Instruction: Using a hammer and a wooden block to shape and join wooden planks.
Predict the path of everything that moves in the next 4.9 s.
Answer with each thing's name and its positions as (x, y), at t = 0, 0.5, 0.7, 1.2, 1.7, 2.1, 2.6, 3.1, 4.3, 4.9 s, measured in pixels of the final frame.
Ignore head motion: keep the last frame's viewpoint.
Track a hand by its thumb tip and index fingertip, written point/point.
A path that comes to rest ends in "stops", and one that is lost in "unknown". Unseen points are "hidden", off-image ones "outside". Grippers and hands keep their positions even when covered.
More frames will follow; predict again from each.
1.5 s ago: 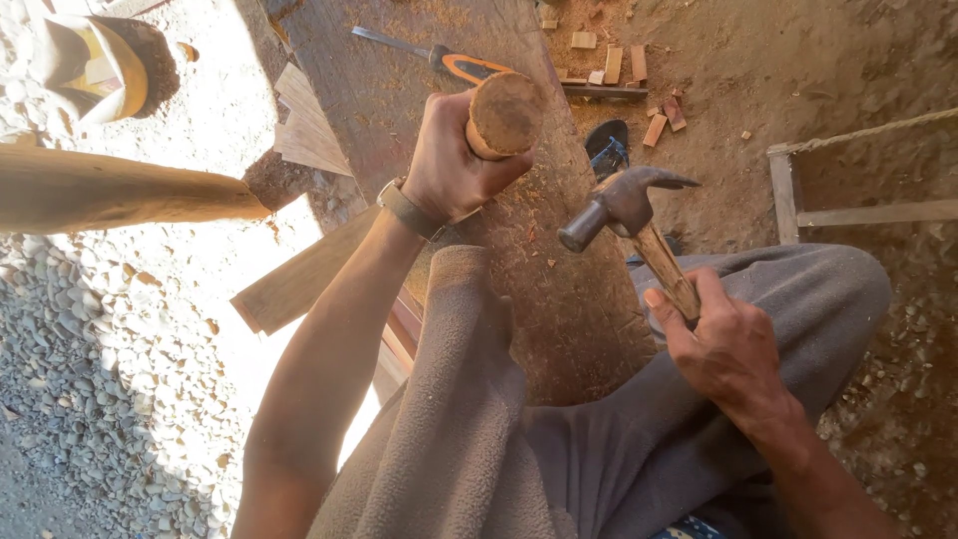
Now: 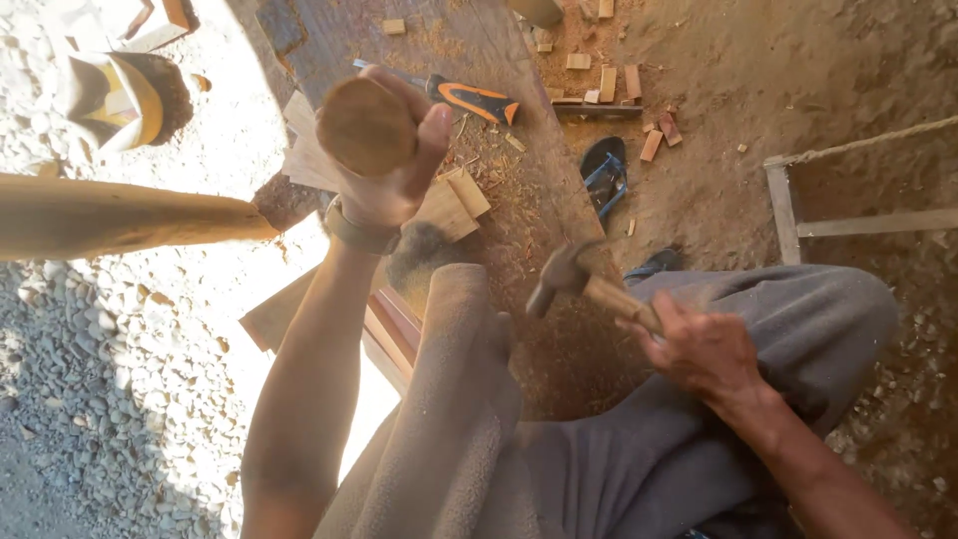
claw hammer: (629, 307) (632, 323) (656, 295) (662, 197) (566, 170) (642, 284) hidden hidden (624, 365) (635, 355)
wide chisel with round wooden handle: (377, 157) (460, 151) (465, 153) (444, 165) (419, 194) (317, 140) (247, 427) (298, 391) (284, 252) (340, 185)
narrow chisel with orange and black handle: (446, 91) (446, 91) (446, 91) (446, 91) (446, 91) (446, 91) (446, 91) (446, 91) (446, 91) (447, 130)
wooden plank with tenon ends: (382, 262) (382, 262) (382, 262) (382, 262) (382, 262) (382, 262) (382, 262) (336, 325) (371, 308) (371, 308)
left hand: (448, 120)/(428, 118) (515, 144)/(500, 145) (517, 150)/(502, 152) (506, 156)/(498, 127) (489, 167)/(472, 95) (407, 80)/(387, 68) (353, 340)/(332, 300) (345, 321)/(327, 319) (389, 203)/(381, 189) (475, 127)/(483, 101)
right hand: (626, 326)/(664, 327) (630, 338)/(667, 333) (654, 316)/(687, 319) (637, 239)/(664, 234) (606, 190)/(612, 179) (646, 305)/(671, 307) unknown

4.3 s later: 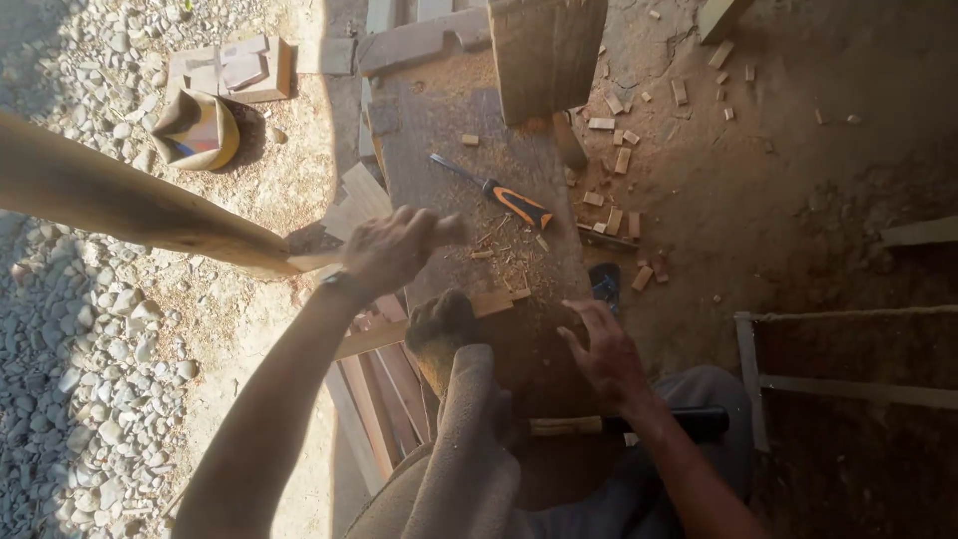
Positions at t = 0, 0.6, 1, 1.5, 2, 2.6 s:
wide chisel with round wooden handle: (382, 247) (439, 211) stops
narrow chisel with orange and black handle: (501, 195) (510, 197) (509, 169) (500, 170) (541, 210) (536, 211)
left hand: (429, 247)/(426, 234) (512, 208)/(522, 191) (514, 169)/(524, 161) (525, 186)/(511, 118) (578, 222)/(583, 196) (573, 215)/(555, 161)
right hand: (558, 333)/(562, 306) (601, 427)/(606, 404) (559, 353)/(563, 341) (569, 293)/(561, 300) (540, 293)/(535, 279) (552, 292)/(551, 286)

